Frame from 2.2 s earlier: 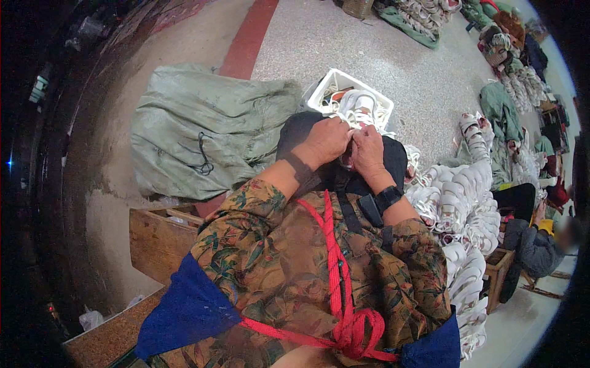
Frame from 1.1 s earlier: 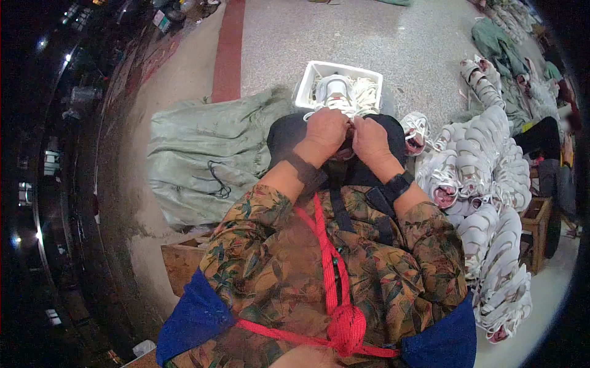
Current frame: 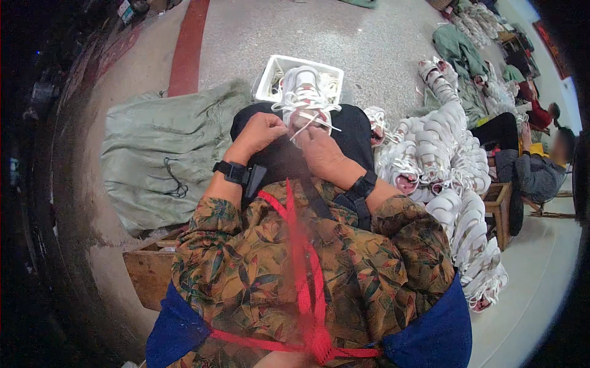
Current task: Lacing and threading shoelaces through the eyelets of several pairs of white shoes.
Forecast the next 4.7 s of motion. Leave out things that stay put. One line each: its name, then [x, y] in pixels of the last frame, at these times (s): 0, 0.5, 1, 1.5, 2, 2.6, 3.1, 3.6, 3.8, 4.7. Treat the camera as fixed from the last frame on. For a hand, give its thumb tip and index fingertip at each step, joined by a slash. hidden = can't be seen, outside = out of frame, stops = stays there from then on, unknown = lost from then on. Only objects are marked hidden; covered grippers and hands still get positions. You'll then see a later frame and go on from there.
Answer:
stack of white laced shoe uppers: [304, 103] [306, 104] [309, 104] [303, 106] [308, 104] [304, 106] [327, 107] [332, 108] [328, 108] [336, 103]
dark grey cord: [173, 181] [173, 181] [173, 181] [173, 181] [173, 181] [173, 181] [173, 161] [188, 165] [198, 169] [235, 118]
left hand: [284, 131]/[281, 133] [289, 121]/[286, 124] [288, 118]/[291, 119] [296, 120]/[297, 126] [301, 117]/[300, 120] [273, 109]/[271, 103] [176, 163]/[172, 163] [191, 167]/[191, 170] [196, 168]/[198, 172] [312, 120]/[311, 124]
right hand: [309, 147]/[303, 137] [311, 146]/[305, 131] [330, 139]/[331, 126] [320, 152]/[313, 130] [322, 148]/[320, 130] [315, 140]/[323, 126] [345, 147]/[349, 122] [347, 153]/[352, 129] [346, 157]/[347, 130] [356, 131]/[357, 113]

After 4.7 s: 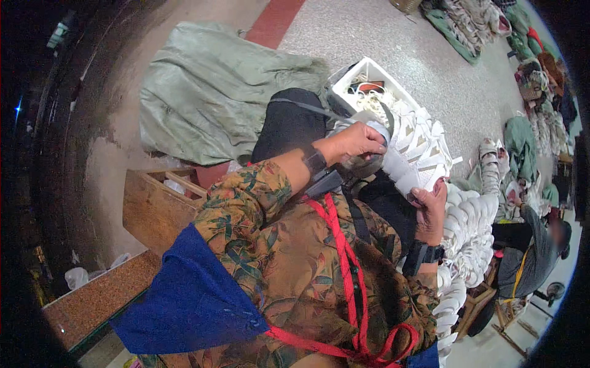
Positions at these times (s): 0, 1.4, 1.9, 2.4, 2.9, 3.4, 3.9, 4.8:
stack of white laced shoe uppers: [415, 152] [391, 142] [389, 133] [394, 115] [400, 130] [407, 134] [399, 135] [401, 138]
dark grey cord: [318, 109] [317, 112] [306, 109] [302, 105] [336, 111] [348, 115] [362, 139] [370, 144]
stack of white laced shoe uppers: hidden hidden hidden hidden [436, 173] [436, 173] [423, 172] [441, 180]
left hand: [384, 152]/[381, 154] [384, 154]/[394, 149] [366, 143]/[376, 140] [389, 141]/[394, 133] [407, 153]/[412, 149] [399, 147]/[403, 151] [389, 146]/[385, 148] [392, 148]/[391, 151]
right hand: [418, 190]/[425, 171] [380, 176]/[385, 155] [373, 159]/[389, 147] [370, 147]/[374, 131] [410, 151]/[410, 159] [435, 191]/[436, 191] [395, 189]/[400, 186] [443, 186]/[440, 189]

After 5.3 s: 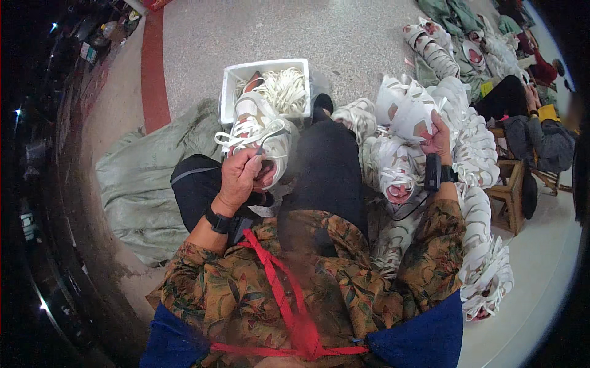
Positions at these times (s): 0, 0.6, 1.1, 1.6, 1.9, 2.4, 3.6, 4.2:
stack of white laced shoe uppers: [260, 140] [260, 137] [258, 136] [258, 139] [258, 140] [216, 173] hidden [195, 189]
dark grey cord: [262, 147] [259, 153] [254, 173] [256, 169] [193, 168] [167, 190] [145, 209] [122, 233]
stack of white laced shoe uppers: [406, 109] [358, 117] [354, 117] [358, 115] [407, 100] [241, 164] [213, 155] [185, 169]
left hand: [257, 159]/[261, 162] [256, 161]/[258, 165] [252, 171]/[253, 176] [254, 172]/[257, 171] [255, 158]/[258, 155] [279, 179]/[277, 146] [205, 163]/[204, 158] [247, 180]/[263, 150]
right hand: [432, 108]/[425, 110] [351, 127]/[351, 129] [327, 118]/[329, 125] [357, 113]/[355, 119] [426, 147]/[423, 131] [280, 220]/[278, 183] [250, 200]/[274, 175] [245, 188]/[244, 178]

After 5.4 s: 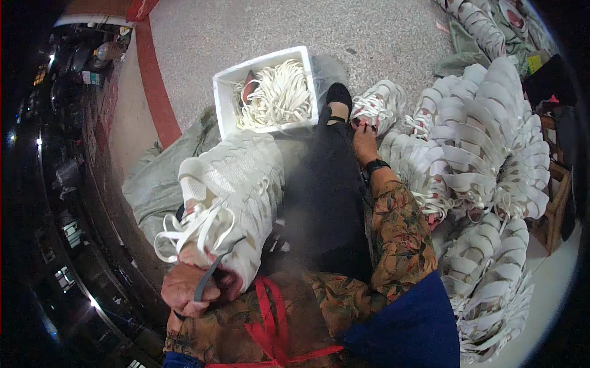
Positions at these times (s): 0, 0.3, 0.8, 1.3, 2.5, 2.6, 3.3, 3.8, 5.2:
stack of white laced shoe uppers: [260, 166] [255, 165] [262, 257] [185, 260] hidden hidden hidden hidden hidden
dark grey cord: [210, 271] [202, 265] [163, 283] [164, 266] [157, 304] [158, 302] outside [198, 299] [235, 338]
stack of white laced shoe uppers: [221, 210] [217, 207] [197, 260] [180, 257] hidden hidden hidden hidden hidden
stack of white laced shoe uppers: [378, 107] [373, 105] [288, 293] [197, 304] [156, 289] [168, 279] [164, 295] [171, 278] [188, 214]
left hand: [203, 298]/[211, 297] [197, 297]/[203, 300] [228, 279]/[224, 274] [241, 306]/[215, 288] [176, 325]/[170, 317] [211, 358]/[207, 355] [204, 354]/[187, 326] [190, 318]/[150, 313] [240, 350]/[245, 323]
right hand: [359, 134]/[364, 124] [356, 120]/[362, 119] [347, 328]/[365, 231] [241, 340]/[236, 286] [218, 300]/[205, 287] [232, 314]/[208, 302] outside [230, 296]/[254, 293] [239, 308]/[231, 291]

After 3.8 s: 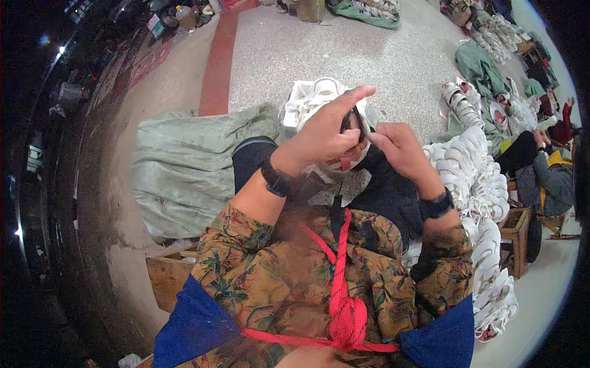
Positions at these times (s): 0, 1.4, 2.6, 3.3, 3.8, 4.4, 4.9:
dark grey cord: [360, 124] [402, 132] [381, 122] [382, 121] [392, 132] hidden hidden
stack of white laced shoe uppers: [330, 112] [333, 108] [324, 115] [322, 115] [311, 110] stops
stack of white laced shoe uppers: hidden hidden [425, 200] [421, 205] [433, 151] [401, 149] [393, 149]
left hand: [362, 123]/[372, 86] [402, 145]/[394, 142] [387, 125]/[367, 133] [387, 124]/[368, 132] [389, 139]/[386, 135] [366, 163]/[366, 158] [367, 161]/[370, 159]
right hand: [378, 134]/[386, 142] [332, 189]/[321, 179] [410, 233]/[418, 219] [404, 234]/[407, 227] [432, 213]/[446, 194] [419, 203]/[399, 170] [408, 199]/[395, 173]

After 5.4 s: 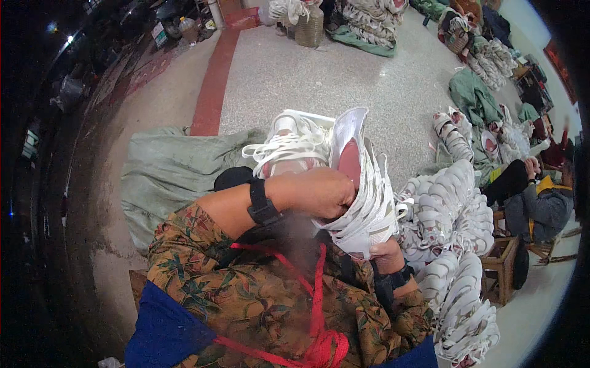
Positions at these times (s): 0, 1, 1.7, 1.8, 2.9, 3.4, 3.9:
dark grey cord: hidden [352, 198] [335, 151] [342, 149] [377, 210] [365, 184] [364, 204]
stack of white laced shoe uppers: [361, 189] [367, 198] [387, 201] [394, 200] [366, 182] [361, 173] [373, 180]
left hand: [340, 212]/[340, 208] [362, 177]/[358, 181] [340, 138]/[335, 152] [340, 141]/[335, 155] [359, 204]/[366, 200] [359, 202]/[362, 202] [350, 200]/[354, 201]
right hand: [375, 247]/[358, 220] [391, 241]/[372, 214] [402, 244]/[405, 229] [407, 243]/[402, 231] [341, 214]/[337, 206] [380, 189]/[380, 205] [416, 227]/[416, 228]

